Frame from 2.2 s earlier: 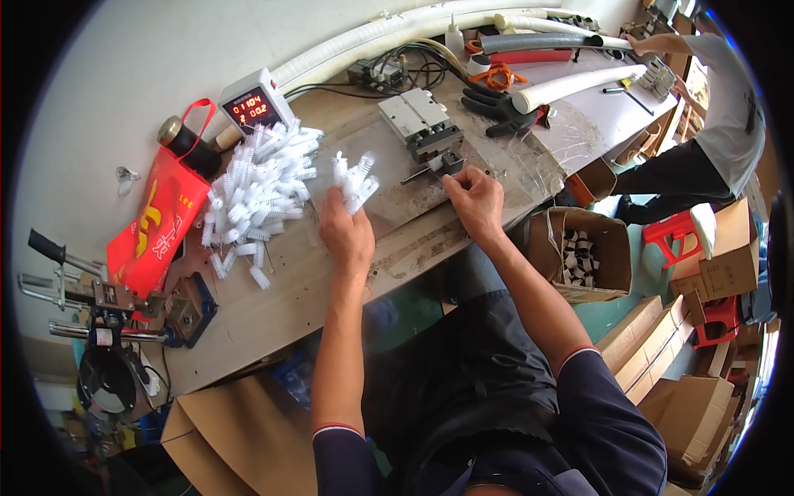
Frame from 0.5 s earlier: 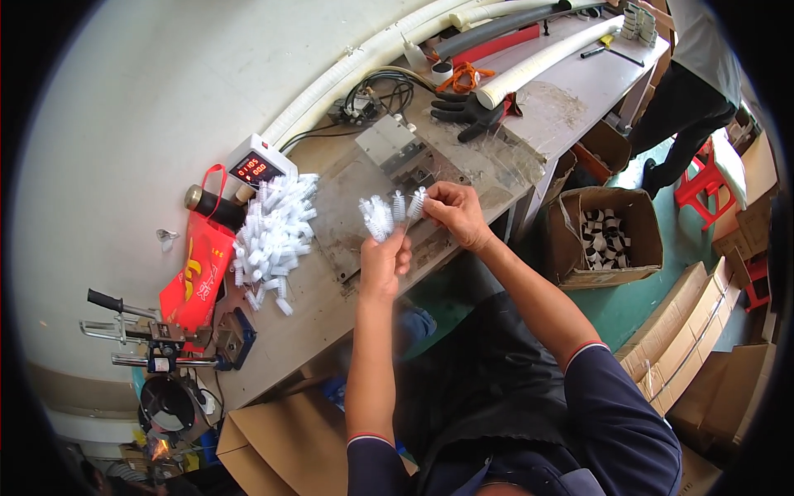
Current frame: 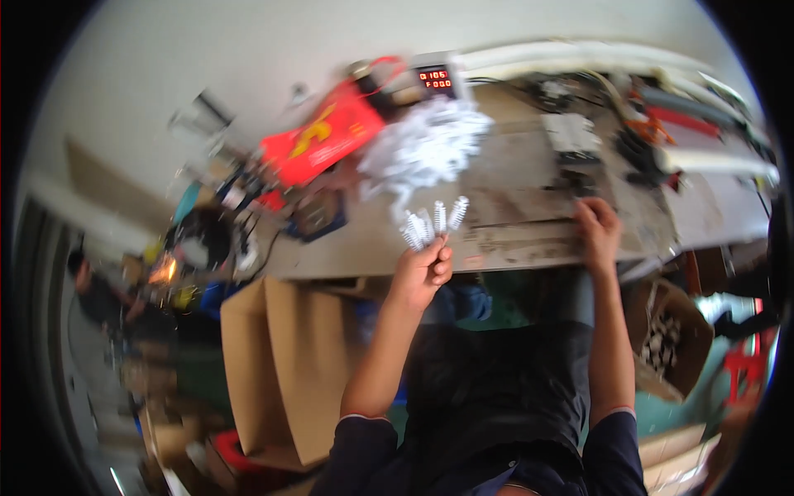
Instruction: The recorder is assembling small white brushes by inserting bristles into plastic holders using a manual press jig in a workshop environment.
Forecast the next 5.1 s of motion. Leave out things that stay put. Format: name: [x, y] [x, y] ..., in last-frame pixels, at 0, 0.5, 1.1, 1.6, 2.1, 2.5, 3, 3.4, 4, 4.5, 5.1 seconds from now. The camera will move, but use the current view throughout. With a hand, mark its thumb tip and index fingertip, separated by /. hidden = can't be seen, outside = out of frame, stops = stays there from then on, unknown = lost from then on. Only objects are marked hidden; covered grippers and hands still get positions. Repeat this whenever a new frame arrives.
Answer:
bunch of white brushes: [424, 227] [225, 358] hidden hidden hidden hidden hidden hidden hidden hidden hidden
small white brush: hidden hidden hidden hidden hidden hidden [534, 211] [553, 226] [582, 195] [587, 193] [589, 192]
left hand: [436, 239]/[442, 239] [256, 343]/[249, 341] [408, 200]/[395, 191] [400, 200]/[398, 194] [459, 199]/[456, 193] [476, 181]/[474, 175] [514, 212]/[525, 211] [544, 218]/[552, 217] [524, 180]/[528, 176] [532, 181]/[535, 178] [533, 180]/[536, 176]
right hand: [581, 203]/[577, 206] [583, 202]/[580, 205] [580, 208]/[577, 211] [579, 208]/[575, 212] [574, 208]/[572, 211] [573, 209]/[572, 212] [568, 215]/[569, 210] [566, 240]/[569, 238] [588, 211]/[590, 216] [592, 209]/[594, 214] [595, 208]/[597, 215]

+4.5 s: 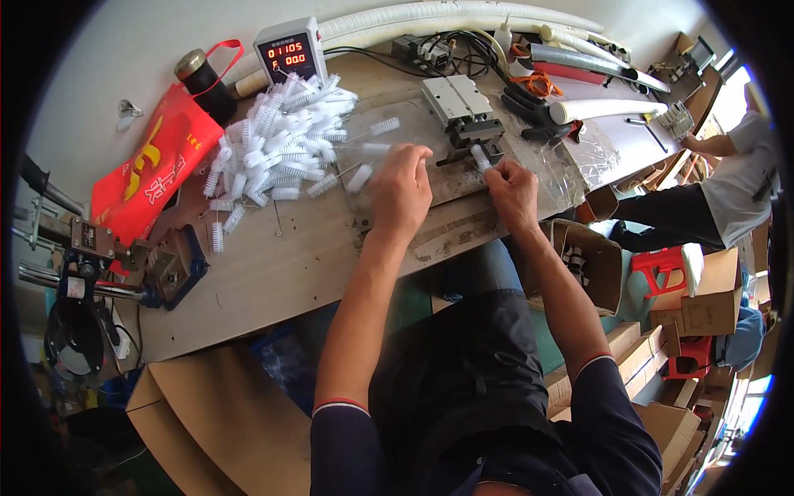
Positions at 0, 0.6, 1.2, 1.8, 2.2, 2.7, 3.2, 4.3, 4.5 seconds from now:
small white brush: [480, 157] [483, 157] [485, 152] [468, 152] [454, 153] [363, 141] [323, 154] stops
small white brush: [376, 149] [376, 149] [376, 149] [376, 149] [376, 149] [376, 149] hidden [421, 181] [475, 175]
left hand: [421, 157]/[425, 154] [422, 157]/[426, 152] [412, 158]/[415, 150] [449, 168]/[446, 159] [431, 179]/[431, 173] [362, 176]/[364, 163] [324, 177]/[322, 164] [324, 178]/[320, 165] [325, 180]/[310, 161]
right hand: [490, 174]/[491, 178] [494, 172]/[496, 178] [485, 166]/[486, 171] [485, 167]/[482, 172] [487, 166]/[484, 172] [475, 173]/[477, 175] [376, 157]/[374, 145] [442, 195]/[448, 199] [485, 191]/[487, 197]

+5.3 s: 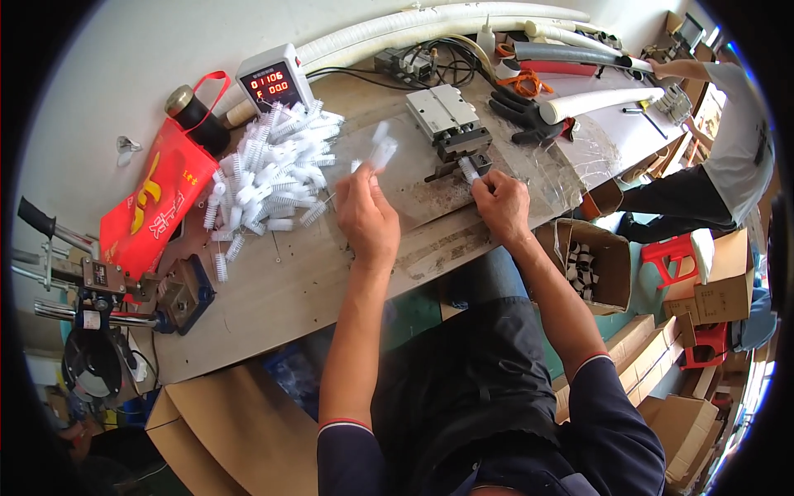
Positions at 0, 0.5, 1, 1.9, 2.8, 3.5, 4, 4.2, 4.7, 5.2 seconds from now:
small white brush: [383, 153] [383, 153] [381, 155] [457, 168] hidden hidden hidden hidden hidden hidden
small white brush: [381, 130] [381, 130] [381, 130] [381, 130] [373, 137] [453, 186] [467, 174] [464, 170] stops
bunch of white brushes: hidden hidden hidden hidden [321, 186] [324, 179] [341, 174] [338, 175] [341, 175] [374, 175]
left hand: [373, 178]/[371, 162] [373, 179]/[371, 164] [375, 186]/[376, 171] [439, 183]/[436, 177] [346, 186]/[344, 176] [345, 189]/[342, 175] [354, 191]/[358, 181] [354, 192]/[358, 179] [355, 191]/[358, 182] [372, 197]/[372, 185]
right hand: [478, 183]/[481, 189] [479, 180]/[481, 186] [476, 176]/[477, 182] [476, 174]/[476, 181] [380, 150]/[388, 147] [460, 209]/[465, 211] [477, 193]/[477, 195] [474, 189]/[474, 191] [477, 185]/[477, 190] [474, 181]/[475, 186]

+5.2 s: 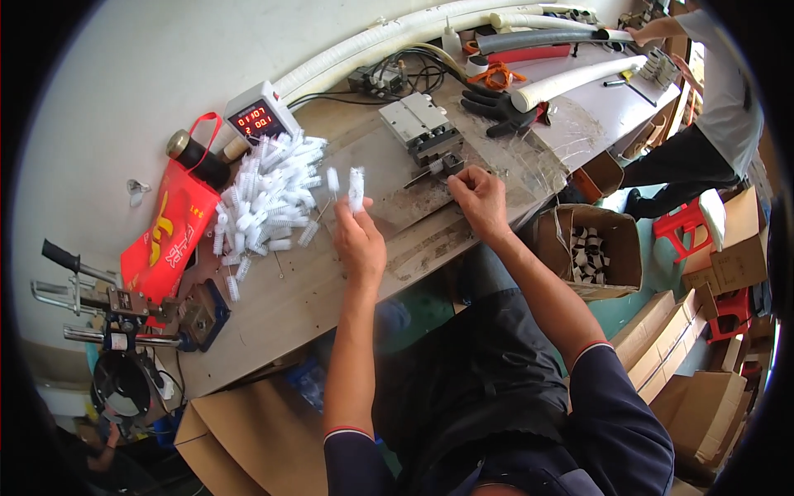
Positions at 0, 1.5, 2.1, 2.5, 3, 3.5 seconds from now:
small white brush: [333, 180] [333, 180] [337, 181] [450, 181] [441, 170] [437, 164]
bunch of white brushes: [356, 188] [280, 214] [289, 213] [301, 201] stops
left hand: [357, 209]/[355, 198] [300, 216]/[299, 207] [306, 214]/[304, 207] [314, 209]/[314, 201] stops
right hand: [453, 180]/[456, 185] [378, 205]/[387, 197] [358, 191]/[367, 189] [461, 197]/[464, 198] [454, 181]/[458, 184] [449, 176]/[454, 181]

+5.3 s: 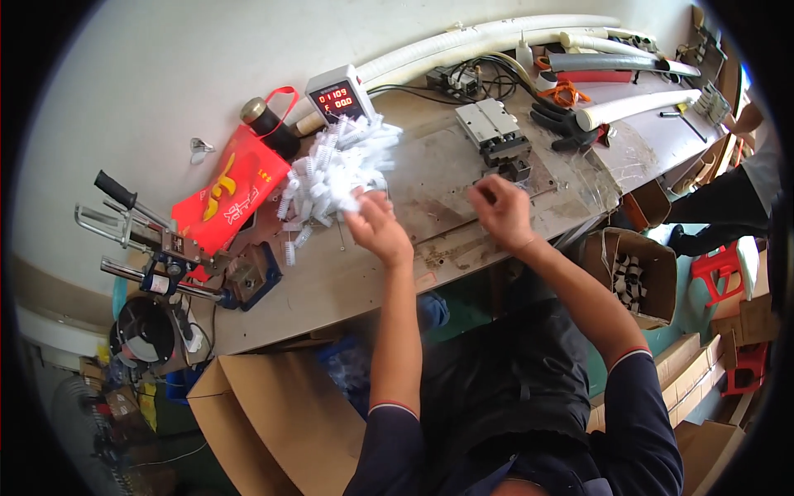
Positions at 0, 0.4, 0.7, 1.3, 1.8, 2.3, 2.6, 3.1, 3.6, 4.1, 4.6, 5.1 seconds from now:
bunch of white brushes: [346, 196] [318, 216] [316, 219] [383, 184] [384, 183] [390, 181] [427, 174] [498, 167] [396, 178] [280, 231] hidden hidden
small white brush: hidden [384, 213] [425, 201] [509, 179] [507, 172] [509, 172] [505, 168] [504, 166] hidden hidden hidden hidden
left hand: [375, 190]/[379, 182] [336, 215]/[336, 206] [336, 216]/[336, 207] [392, 191]/[391, 182] [392, 191]/[392, 184] [396, 190]/[394, 183] [426, 193]/[423, 188] [481, 187]/[479, 177] [405, 202]/[401, 197] [302, 241]/[302, 234] [291, 253]/[281, 238] [299, 247]/[293, 243]
right hand: [475, 191]/[480, 191] [393, 209]/[387, 203] [397, 209]/[396, 204] [519, 191]/[522, 193] [516, 184]/[520, 187] [517, 181]/[522, 185] [518, 183]/[520, 186] [514, 182]/[517, 186] [516, 178]/[517, 185] [517, 178]/[523, 187] [511, 174]/[518, 186] [523, 161]/[529, 174]

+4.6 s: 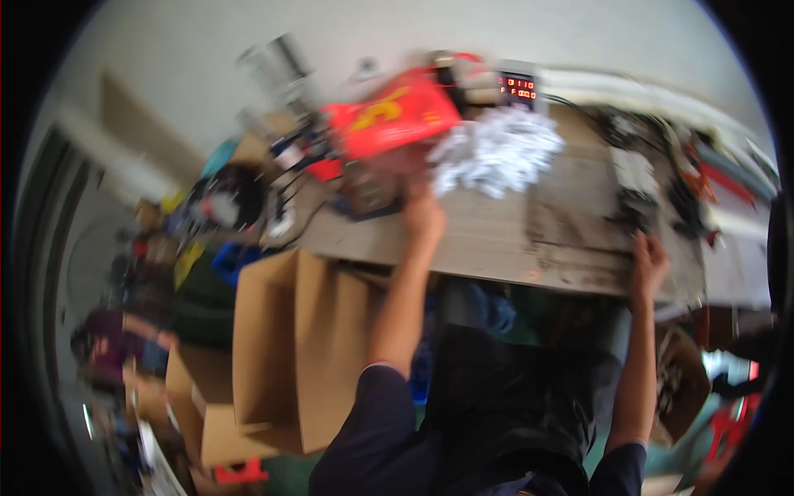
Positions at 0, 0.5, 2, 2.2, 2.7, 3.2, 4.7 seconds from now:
bunch of white brushes: hidden hidden [606, 217] [619, 217] [580, 197] [509, 189] [572, 170]
small white brush: hidden hidden hidden hidden hidden [621, 252] [640, 225]
left hand: [430, 195]/[426, 177] [439, 194]/[436, 187] [584, 245]/[580, 240] [592, 246]/[589, 239] [572, 229]/[574, 227] [530, 199]/[531, 195] [570, 188]/[573, 177]
right hand: [640, 233]/[639, 247] [652, 229]/[651, 243] [600, 242]/[598, 234] [598, 250]/[598, 247] [581, 272]/[584, 272] [627, 272]/[628, 275] [642, 239]/[641, 248]

